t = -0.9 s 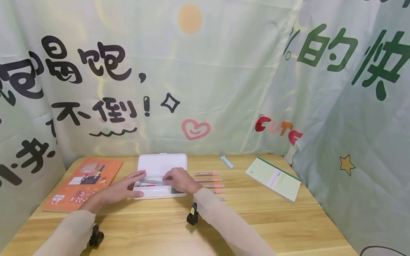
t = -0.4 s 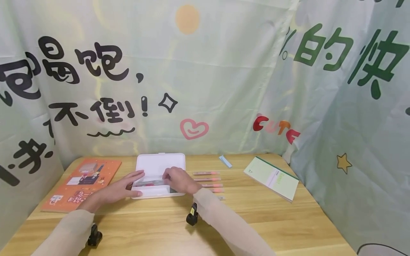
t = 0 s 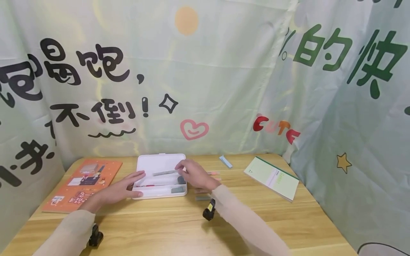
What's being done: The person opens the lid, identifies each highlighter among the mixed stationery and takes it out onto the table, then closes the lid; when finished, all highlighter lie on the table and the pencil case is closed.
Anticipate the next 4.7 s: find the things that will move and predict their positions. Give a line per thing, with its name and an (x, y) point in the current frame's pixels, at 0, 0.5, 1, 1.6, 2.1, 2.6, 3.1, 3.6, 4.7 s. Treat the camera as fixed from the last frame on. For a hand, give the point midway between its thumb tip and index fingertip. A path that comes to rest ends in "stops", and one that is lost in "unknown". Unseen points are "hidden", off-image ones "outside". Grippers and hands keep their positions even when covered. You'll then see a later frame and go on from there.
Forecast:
gray-green highlighter: (167, 173) (197, 180) (209, 201) (210, 206) stops
right hand: (180, 171) (210, 180) (223, 200) (224, 206) (225, 208) (225, 208) (226, 200) (225, 195) (224, 199)

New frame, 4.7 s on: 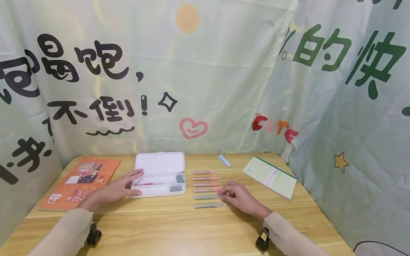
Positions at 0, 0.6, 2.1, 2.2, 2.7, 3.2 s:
right hand: (223, 197) (222, 197) (183, 167) stops

